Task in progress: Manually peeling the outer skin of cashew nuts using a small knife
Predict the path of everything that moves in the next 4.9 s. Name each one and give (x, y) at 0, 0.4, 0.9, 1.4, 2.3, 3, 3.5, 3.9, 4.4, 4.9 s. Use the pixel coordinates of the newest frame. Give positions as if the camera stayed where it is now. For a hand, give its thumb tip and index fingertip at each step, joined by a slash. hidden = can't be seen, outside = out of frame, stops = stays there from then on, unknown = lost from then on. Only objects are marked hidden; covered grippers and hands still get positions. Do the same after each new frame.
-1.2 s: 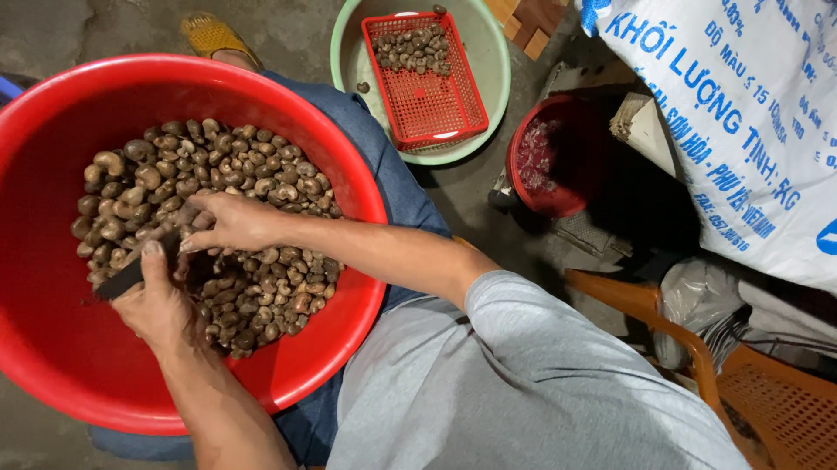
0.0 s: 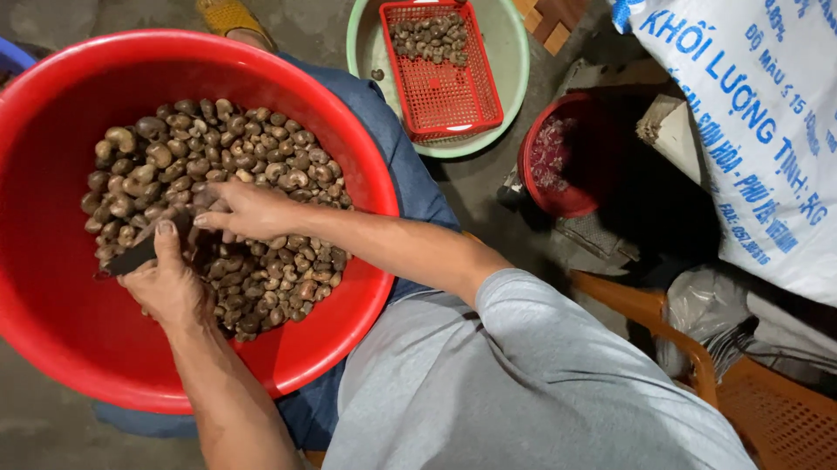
small dark knife: (141, 252) (149, 246) (131, 244) (133, 242) (147, 245) (144, 250) (140, 256) (130, 255) (136, 245) (176, 234)
brown cashew nut: (191, 218) (189, 216) (208, 176) hidden hidden hidden hidden hidden hidden hidden
brown cashew nut: hidden hidden hidden hidden (222, 118) (185, 211) (183, 215) (195, 178) hidden hidden
left hand: (165, 222)/(176, 251) (161, 221)/(170, 207) (139, 220)/(143, 213) (148, 218)/(155, 205) (162, 220)/(170, 219) (169, 223)/(161, 213) (162, 226)/(160, 213) (151, 223)/(151, 216) (155, 219)/(157, 210) (182, 222)/(185, 215)
right hand: (198, 223)/(203, 218) (195, 215)/(190, 198) (209, 180)/(202, 172) (430, 70)/(441, 58) (243, 136)/(232, 122) (189, 214)/(180, 200) (190, 218)/(179, 200) (194, 189)/(191, 171) (407, 67)/(411, 45) (306, 155)/(281, 142)

